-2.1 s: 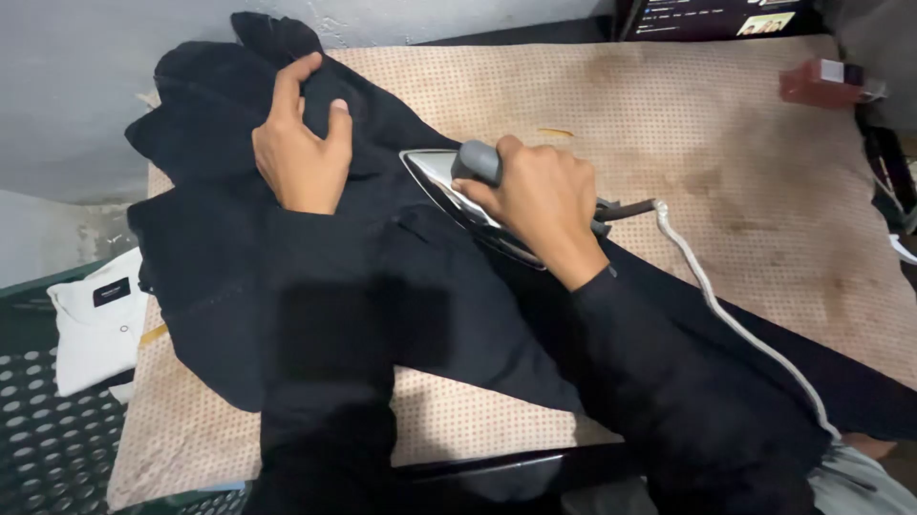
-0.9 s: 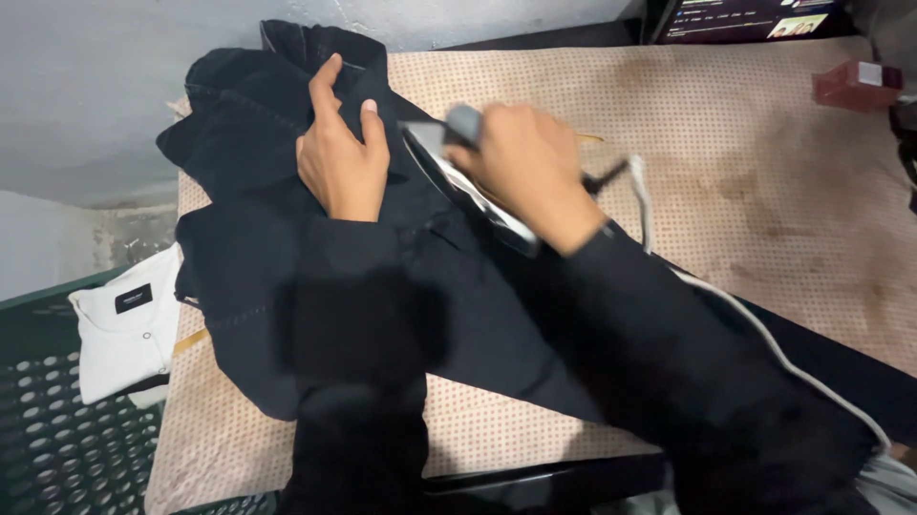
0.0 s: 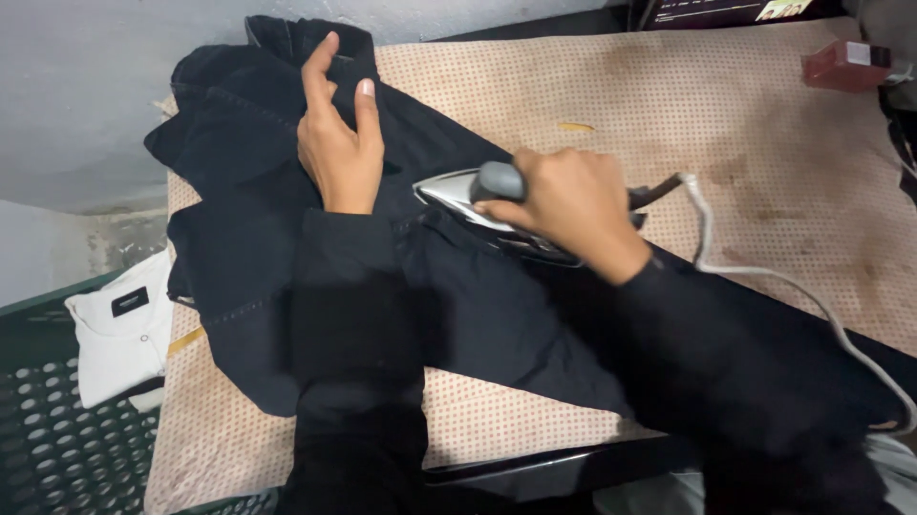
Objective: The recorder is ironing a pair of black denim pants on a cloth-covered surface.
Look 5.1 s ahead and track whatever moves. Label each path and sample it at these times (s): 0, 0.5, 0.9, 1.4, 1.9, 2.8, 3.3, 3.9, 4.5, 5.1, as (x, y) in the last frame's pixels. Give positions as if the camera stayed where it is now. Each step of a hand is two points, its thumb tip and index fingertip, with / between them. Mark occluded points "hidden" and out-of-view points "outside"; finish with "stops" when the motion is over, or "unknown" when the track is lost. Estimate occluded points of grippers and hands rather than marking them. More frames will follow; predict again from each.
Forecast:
gray and chrome clothes iron: (513, 212) (504, 203) (453, 156) (502, 200) (454, 150) (454, 144) (450, 136) (611, 257) (772, 313) (776, 324)
black denim pants: (447, 250) (450, 249) (435, 248) (442, 246) (444, 240) (442, 240) (437, 235) (443, 236) (522, 268) (522, 268)
left hand: (364, 82)/(329, 39) (368, 86)/(337, 50) (369, 81)/(330, 35) (373, 79)/(335, 37) (369, 78)/(334, 33) (370, 76)/(332, 32) (355, 76)/(321, 27) (359, 72)/(333, 31) (512, 209)/(487, 151) (528, 233)/(509, 183)
right hand: (476, 215)/(533, 184) (469, 197)/(518, 174) (426, 125)/(471, 112) (471, 196)/(521, 174) (419, 127)/(465, 112) (418, 116)/(462, 103) (408, 113)/(456, 96) (574, 239)/(624, 218) (752, 327)/(783, 251) (760, 332)/(783, 262)

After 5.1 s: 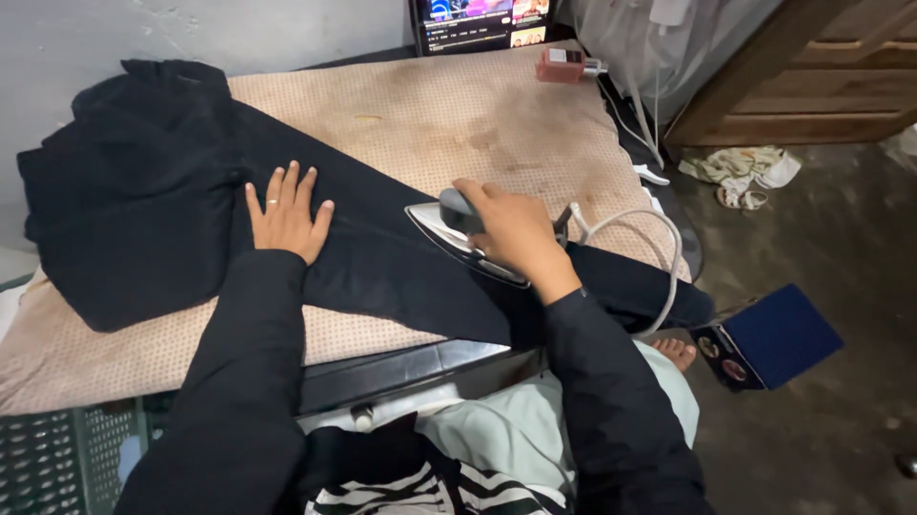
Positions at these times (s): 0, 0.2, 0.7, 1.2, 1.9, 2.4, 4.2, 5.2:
gray and chrome clothes iron: (476, 236) (475, 233) (473, 232) (472, 232) (472, 232) (474, 235) (294, 211) (280, 214)
black denim pants: (301, 215) (301, 215) (301, 215) (301, 215) (301, 215) (301, 215) hidden (264, 204)
left hand: (330, 206)/(311, 170) (328, 204)/(307, 169) (339, 213)/(324, 178) (342, 214)/(325, 179) (341, 213)/(326, 177) (303, 217)/(265, 181) unknown
right hand: (474, 247)/(457, 186) (462, 240)/(460, 181) (453, 235)/(474, 195) (453, 232)/(467, 178) (468, 245)/(453, 180) (456, 242)/(468, 185) (264, 199)/(309, 186) (254, 208)/(299, 187)

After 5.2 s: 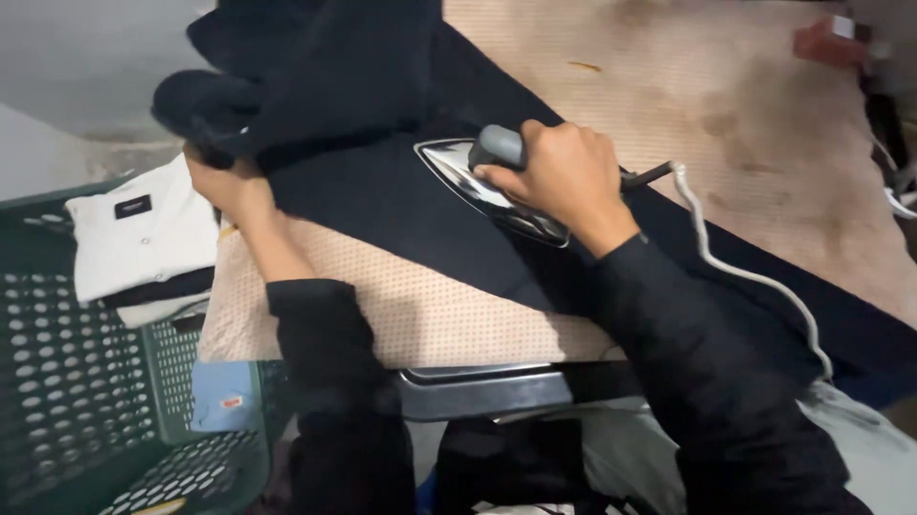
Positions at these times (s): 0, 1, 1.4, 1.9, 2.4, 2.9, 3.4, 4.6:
gray and chrome clothes iron: (504, 183) (473, 172) (401, 180) (360, 194) (408, 183) (365, 181) (374, 188) (372, 187)
black denim pants: (423, 143) (437, 118) (436, 117) (436, 116) (442, 117) (437, 113) (442, 127) (439, 124)
left hand: (241, 130)/(209, 123) (232, 147)/(204, 126) (210, 151)/(183, 134) (210, 155)/(183, 135) (213, 151)/(183, 132) stops
right hand: (478, 172)/(533, 153) (445, 169)/(502, 142) (377, 182)/(429, 147) (330, 201)/(377, 162) (376, 166)/(438, 151) (331, 174)/(382, 148) (343, 191)/(390, 157) (341, 193)/(389, 155)

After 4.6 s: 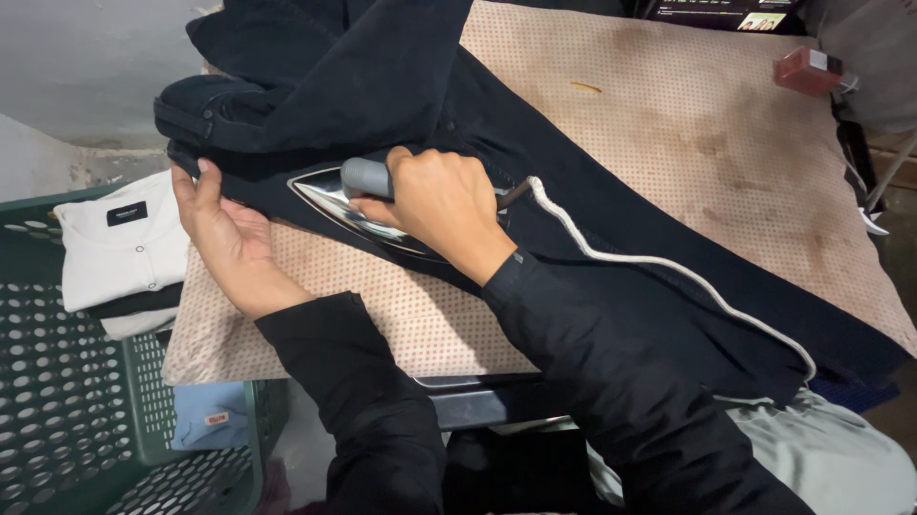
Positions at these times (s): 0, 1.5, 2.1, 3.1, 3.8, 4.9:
gray and chrome clothes iron: (384, 205) (420, 234) (613, 233) (412, 210) (629, 293) (669, 282)
black denim pants: (444, 143) (449, 153) (450, 157) (443, 149) (454, 165) (453, 172)
left hand: (208, 160)/(181, 134) (218, 161)/(188, 136) (224, 163)/(185, 141) (243, 167)/(170, 138) (247, 167)/(180, 144) (230, 167)/(165, 147)
right hand: (353, 209)/(402, 173) (394, 228)/(441, 202) (587, 226)/(641, 208) (386, 209)/(443, 187) (606, 289)/(666, 273) (647, 281)/(702, 264)

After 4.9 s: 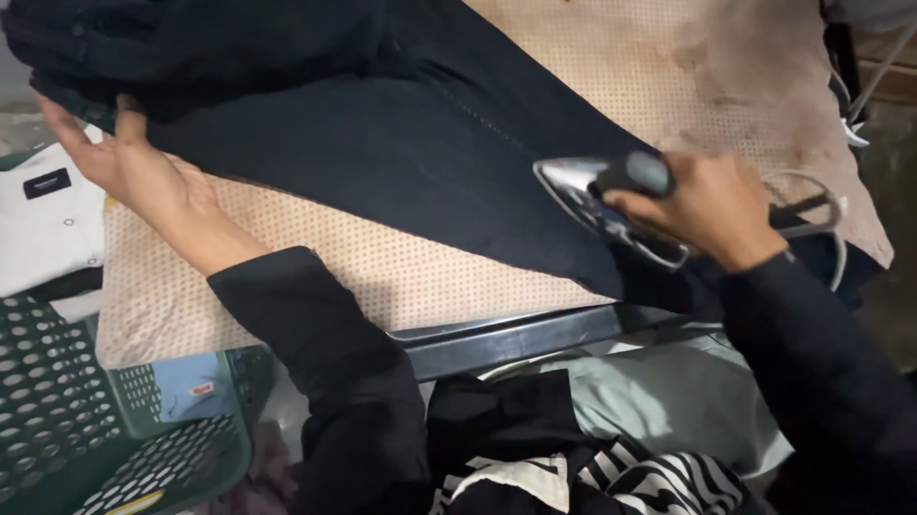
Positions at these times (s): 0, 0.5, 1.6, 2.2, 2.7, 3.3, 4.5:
gray and chrome clothes iron: (630, 203) (624, 263) (607, 251) (589, 243) (582, 242) stops
right hand: (608, 203)/(663, 181) (601, 273)/(660, 253) (577, 267)/(638, 243) (560, 261)/(619, 238) (551, 260)/(613, 237) (551, 261)/(610, 239) (548, 261)/(604, 232)

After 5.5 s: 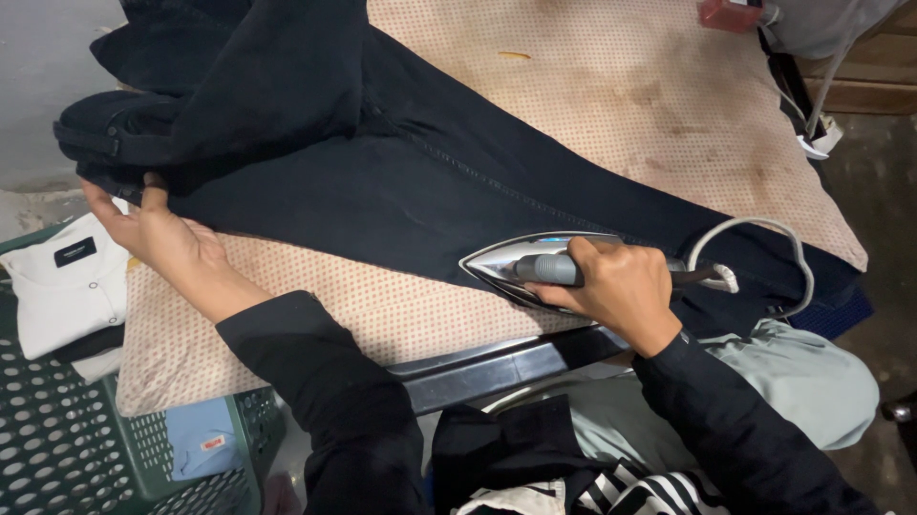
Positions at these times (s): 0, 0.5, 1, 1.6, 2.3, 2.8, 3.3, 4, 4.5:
gray and chrome clothes iron: (556, 269) (555, 269) (522, 259) (506, 260) (423, 177) (654, 239) (693, 235) (743, 131) (763, 145)
left hand: (158, 181)/(84, 164) (158, 180)/(85, 164) (156, 179)/(82, 161) (154, 175)/(78, 162) (146, 171)/(70, 159) (139, 199)/(32, 212) (523, 201)/(507, 152) (522, 202)/(508, 149) (602, 305)/(611, 281)
right hand: (530, 291)/(582, 265) (528, 291)/(579, 261) (490, 277)/(546, 247) (477, 275)/(534, 246) (398, 180)/(452, 152) (629, 231)/(679, 218) (672, 230)/(714, 212) (718, 120)/(762, 83) (717, 233)/(735, 223)

